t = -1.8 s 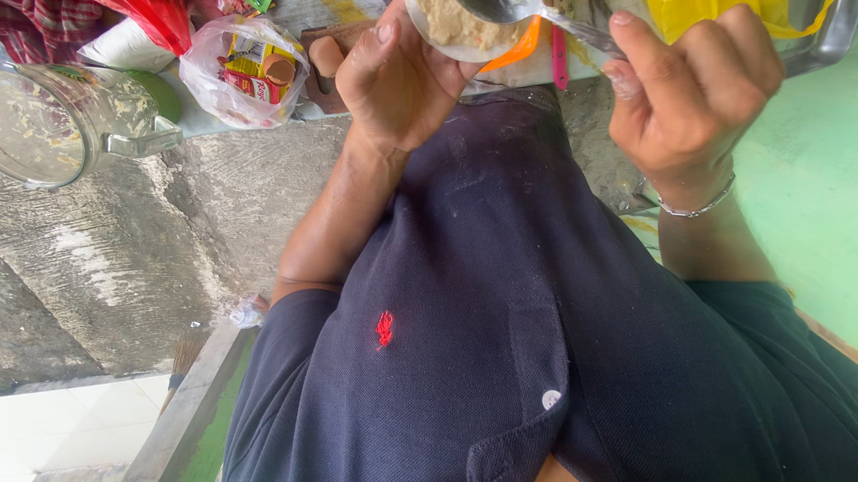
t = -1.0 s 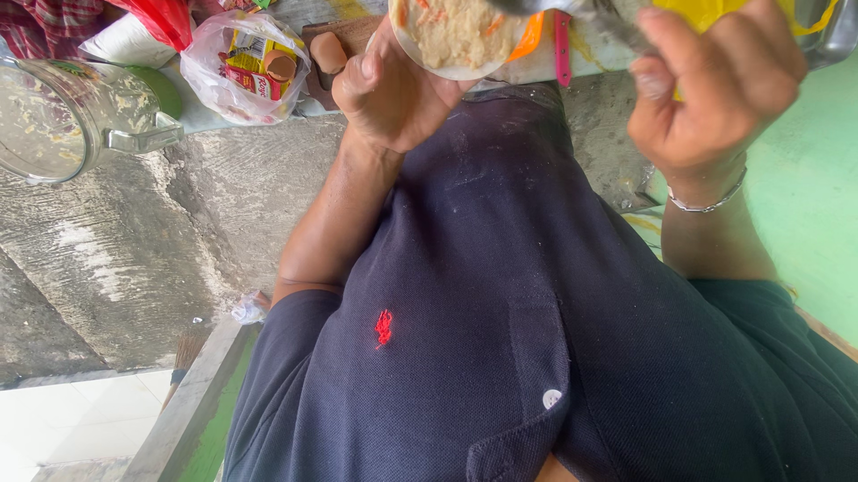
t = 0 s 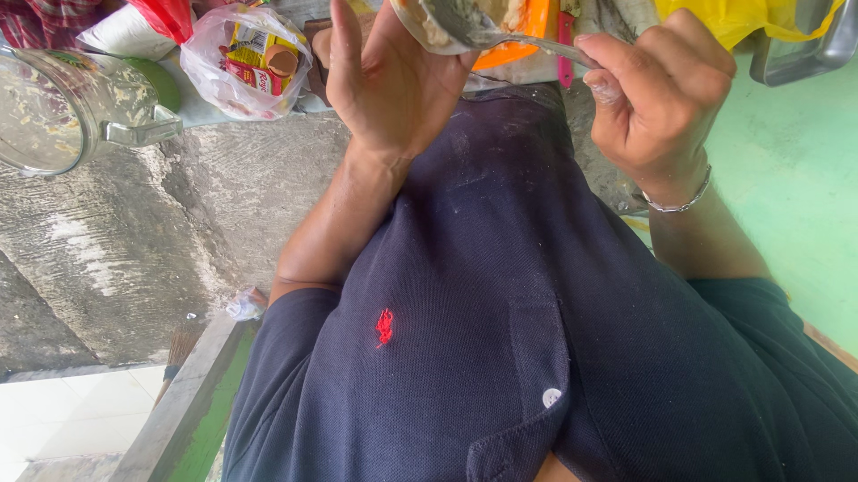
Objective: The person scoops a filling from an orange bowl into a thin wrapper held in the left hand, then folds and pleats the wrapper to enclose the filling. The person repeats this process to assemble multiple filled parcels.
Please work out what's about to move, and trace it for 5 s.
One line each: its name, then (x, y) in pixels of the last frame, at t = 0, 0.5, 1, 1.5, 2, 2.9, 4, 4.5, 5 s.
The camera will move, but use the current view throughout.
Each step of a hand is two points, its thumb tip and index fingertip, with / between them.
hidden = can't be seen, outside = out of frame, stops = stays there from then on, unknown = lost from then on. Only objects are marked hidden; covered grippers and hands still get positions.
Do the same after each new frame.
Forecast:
metal spoon: (516, 39) (502, 42) (503, 34) (563, 24) (544, 36) (586, 34) (724, 10) (592, 23) outside
round dumpling wrapper with filling: (449, 16) (422, 17) (422, 16) (434, 20) (463, 28) (491, 42) (455, 31) (441, 42) (431, 43)
left hand: (331, 10)/outside (351, 11)/(395, 49) (350, 7)/outside (339, 7)/outside (363, 1)/outside (378, 14)/outside (341, 57)/outside (344, 73)/(421, 2) (333, 81)/(411, 7)
right hand: (592, 59)/(593, 41) (563, 67)/(556, 75) (563, 48)/(548, 90) (606, 38)/(591, 35) (650, 61)/(635, 50) (713, 57)/(710, 31) (746, 29)/outside (673, 52)/(662, 20) outside

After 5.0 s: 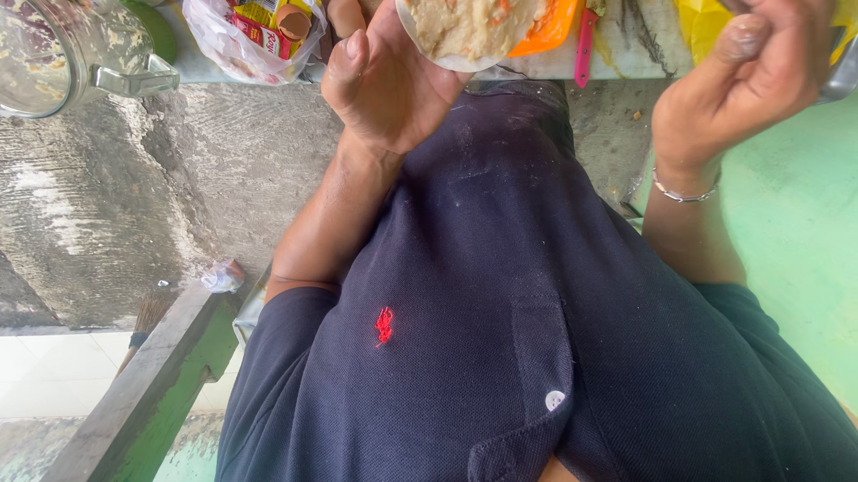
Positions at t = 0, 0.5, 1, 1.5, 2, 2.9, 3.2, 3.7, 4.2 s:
metal spoon: (735, 5) (689, 15) (649, 22) (612, 28) (612, 28) hidden hidden hidden hidden
round dumpling wrapper with filling: (469, 21) (472, 26) (416, 31) (476, 42) (480, 58) (486, 79) (490, 84) stops
left hand: (361, 50)/outside (357, 50)/outside (317, 43)/outside (411, 38)/(466, 4) (441, 61)/(481, 11) (448, 83)/(476, 33) (450, 83)/(479, 38) (455, 86)/(483, 47) (459, 84)/(488, 49)
right hand: (747, 9)/outside (707, 31)/outside (628, 3)/(630, 13) (496, 58)/(515, 24) (505, 96)/(533, 43) (500, 110)/(547, 52) (503, 116)/(545, 81) (509, 111)/(546, 90) (513, 104)/(542, 101)

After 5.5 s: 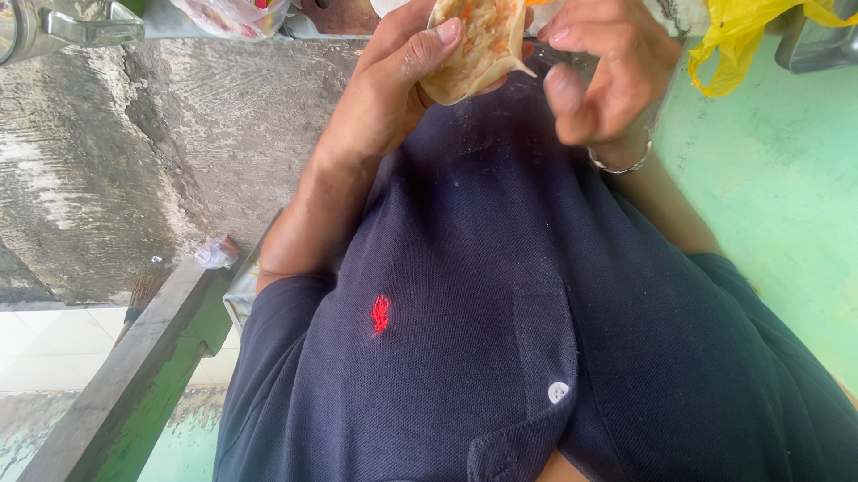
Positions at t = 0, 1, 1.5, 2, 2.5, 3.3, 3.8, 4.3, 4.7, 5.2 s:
round dumpling wrapper with filling: (477, 43) (478, 58) (473, 58) (476, 52) (475, 55) outside outside outside (467, 11) (463, 36)
left hand: (448, 24)/(489, 7) (453, 24)/(494, 29) (449, 16)/(493, 23) (461, 36)/(483, 25) (458, 44)/(487, 25) outside outside outside outside (390, 4)/outside
right hand: (542, 58)/(562, 28) (529, 58)/(538, 62) (530, 56)/(544, 61) (530, 56)/(554, 47) (556, 61)/(560, 15) outside outside (494, 39)/outside (497, 46)/(520, 37) (498, 59)/(560, 44)

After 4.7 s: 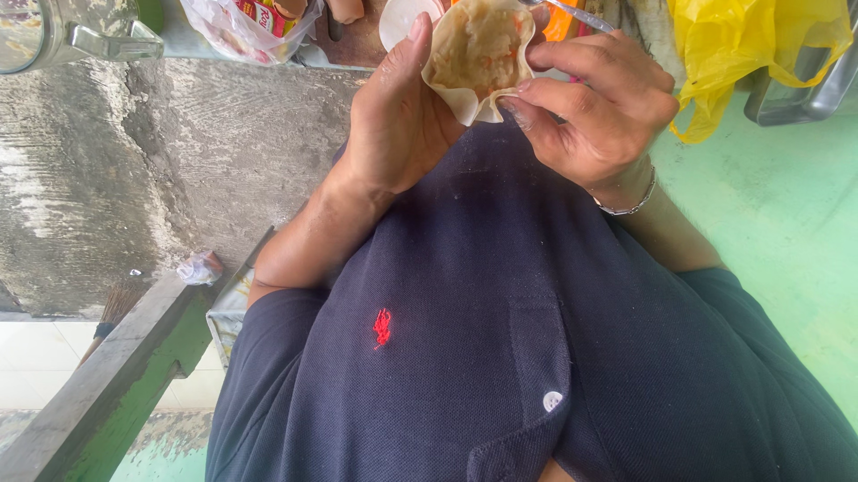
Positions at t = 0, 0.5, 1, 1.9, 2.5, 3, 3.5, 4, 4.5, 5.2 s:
round dumpling wrapper with filling: (479, 56) (476, 77) (478, 85) (484, 111) (486, 100) (482, 105) (484, 111) (483, 109) (495, 80) (504, 97)
left hand: (413, 21)/(489, 17) (413, 47)/(507, 42) (426, 66)/(514, 42) (464, 71)/(498, 26) (464, 66)/(496, 34) (463, 61)/(502, 50) (461, 60)/(513, 54) (476, 53)/(529, 66) (444, 38)/(489, 40) (456, 67)/(511, 51)
right hand: (504, 87)/(525, 81) (504, 99)/(562, 90) (506, 112)/(558, 108) (512, 135)/(517, 106) (513, 113)/(530, 107) (514, 103)/(542, 101) (511, 125)/(552, 71) (534, 110)/(533, 96) (541, 80)/(540, 90) (524, 106)/(553, 70)

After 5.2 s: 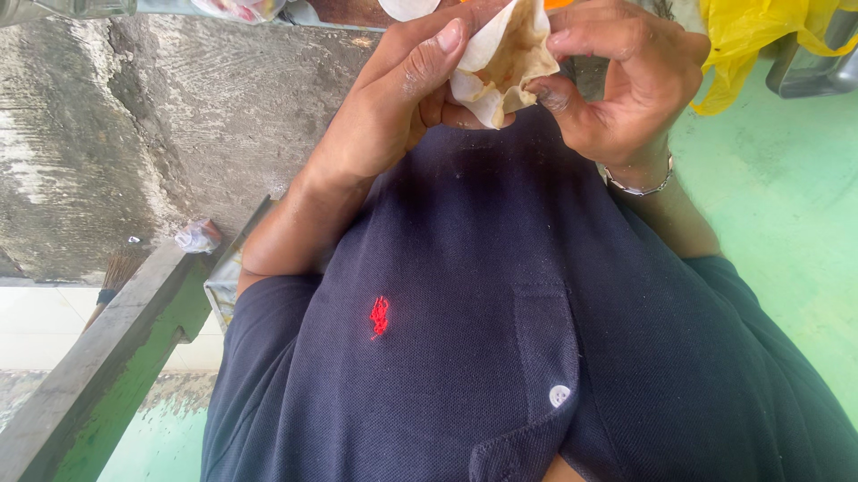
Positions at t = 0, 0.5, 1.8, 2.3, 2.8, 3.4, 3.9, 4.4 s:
round dumpling wrapper with filling: (504, 63) (499, 71) (488, 103) (492, 99) (499, 85) (504, 103) (505, 105) (509, 109)
left hand: (449, 28)/(514, 8) (449, 27)/(517, 17) (474, 23)/(522, 32) (474, 8)/(521, 56) (463, 22)/(509, 39) (468, 32)/(517, 66) (476, 35)/(520, 69) (478, 41)/(528, 70)
right hand: (526, 75)/(560, 32) (522, 70)/(543, 59) (518, 110)/(536, 71) (521, 95)/(533, 72) (520, 90)/(544, 61) (530, 108)/(548, 91) (529, 99)/(567, 86) (544, 100)/(588, 68)

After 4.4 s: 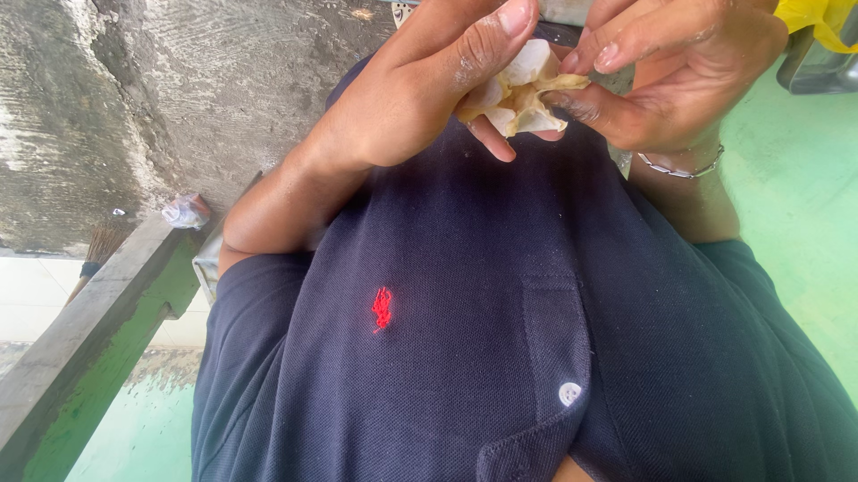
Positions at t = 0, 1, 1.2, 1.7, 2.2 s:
round dumpling wrapper with filling: (526, 91) outside outside outside outside
left hand: (502, 11)/(549, 49) outside outside outside outside
right hand: (560, 84)/(611, 50) outside outside (529, 5)/outside outside

